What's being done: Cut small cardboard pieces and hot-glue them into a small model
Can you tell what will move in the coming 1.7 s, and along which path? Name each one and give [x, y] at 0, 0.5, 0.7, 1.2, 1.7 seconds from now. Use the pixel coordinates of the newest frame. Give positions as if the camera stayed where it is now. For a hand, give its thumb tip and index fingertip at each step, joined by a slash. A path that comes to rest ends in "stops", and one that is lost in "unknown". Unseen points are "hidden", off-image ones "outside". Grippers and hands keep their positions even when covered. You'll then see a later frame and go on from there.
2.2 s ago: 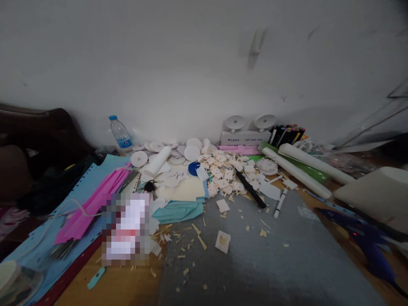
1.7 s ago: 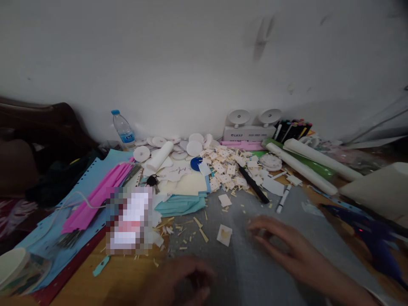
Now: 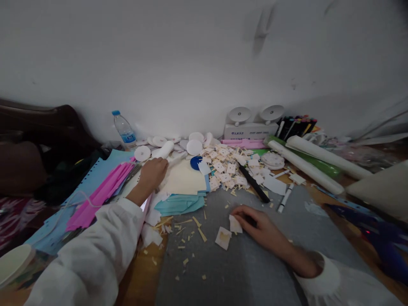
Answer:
small white cardboard strip: hidden hidden hidden [201, 203] [229, 253]
cardboard square with yellow patch: [223, 238] [223, 238] [223, 238] [226, 220] [226, 220]
pale cardboard square: [235, 224] [235, 222] [236, 213] stops
left hand: [167, 166]/[168, 168] [175, 168]/[168, 177] [179, 181]/[175, 184] [202, 209]/[197, 205] [222, 259]/[230, 259]
right hand: [235, 217]/[231, 218] [236, 214]/[230, 215] [242, 215]/[234, 206] [237, 226]/[225, 220] [338, 260]/[327, 247]

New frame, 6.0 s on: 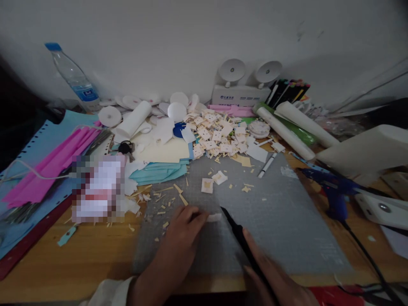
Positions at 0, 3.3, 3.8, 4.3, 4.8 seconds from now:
black utility knife: [247, 251] [241, 238] stops
small white cardboard strip: [214, 218] [213, 207] stops
left hand: [197, 224]/[211, 215] [213, 213]/[216, 209] stops
right hand: [255, 270]/[248, 232] [253, 259]/[242, 221] [254, 256]/[245, 219] [252, 253]/[242, 216] [250, 253]/[243, 215]

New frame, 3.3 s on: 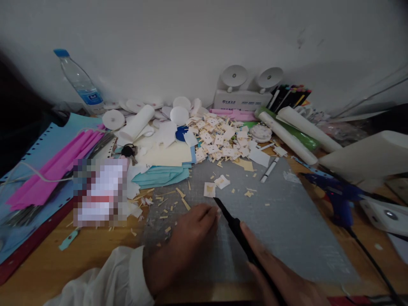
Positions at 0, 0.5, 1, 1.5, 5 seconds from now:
black utility knife: [245, 245] [247, 243] [245, 243] [245, 242] [236, 235]
small white cardboard strip: [217, 212] [219, 211] [217, 210] [217, 209] [206, 217]
left hand: [216, 218]/[219, 214] [215, 219]/[218, 217] [215, 218]/[217, 218] [215, 218]/[219, 218] [207, 218]/[206, 231]
right hand: [259, 267]/[247, 227] [260, 264]/[250, 225] [257, 260]/[247, 222] [255, 260]/[247, 221] [236, 252]/[225, 223]

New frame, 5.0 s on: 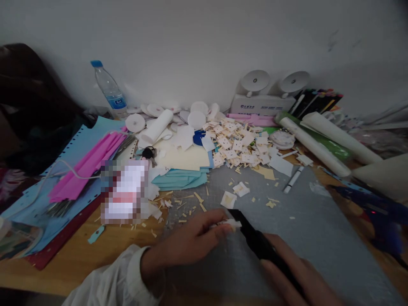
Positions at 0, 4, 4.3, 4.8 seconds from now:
black utility knife: [263, 247] hidden [331, 193] [258, 171]
small white cardboard strip: [231, 224] [238, 219] [230, 182] [234, 180]
left hand: [235, 226]/[231, 240] [233, 218]/[234, 220] [229, 183]/[227, 193] [237, 190]/[232, 188]

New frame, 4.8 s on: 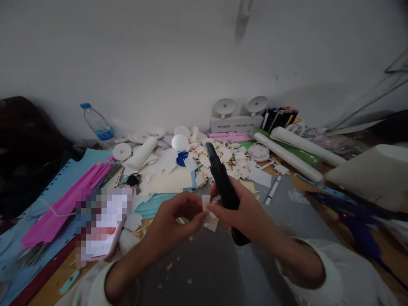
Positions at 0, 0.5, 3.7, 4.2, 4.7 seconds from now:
black utility knife: [226, 192] [223, 187] [254, 213] [258, 193] [277, 195]
small white cardboard strip: [206, 203] [207, 203] [211, 241] [213, 238] [213, 235]
left hand: [208, 214]/[204, 212] [202, 213]/[203, 212] [206, 238]/[210, 239] unknown
right hand: [209, 206]/[213, 193] [210, 207]/[214, 192] [266, 230]/[261, 206] [292, 185]/[247, 179] [286, 194]/[265, 181]

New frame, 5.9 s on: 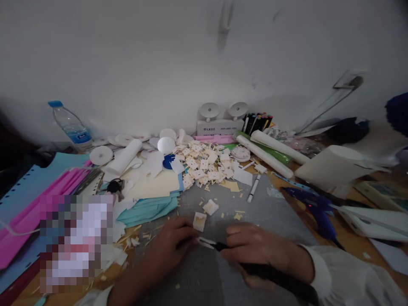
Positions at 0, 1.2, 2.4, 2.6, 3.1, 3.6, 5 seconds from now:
black utility knife: [261, 270] [257, 261] [262, 265] [260, 263] [261, 265] [315, 254] [240, 237]
left hand: [195, 240]/[202, 240] [194, 239]/[200, 238] [197, 238]/[203, 240] [196, 238]/[202, 239] [195, 238]/[201, 239] [193, 234]/[198, 234] [193, 239]/[190, 233]
right hand: [234, 269]/[223, 264] [238, 258]/[225, 256] [236, 265]/[227, 260] [237, 268]/[226, 259] [244, 267]/[237, 267] [280, 241]/[270, 221] [208, 231]/[212, 210]

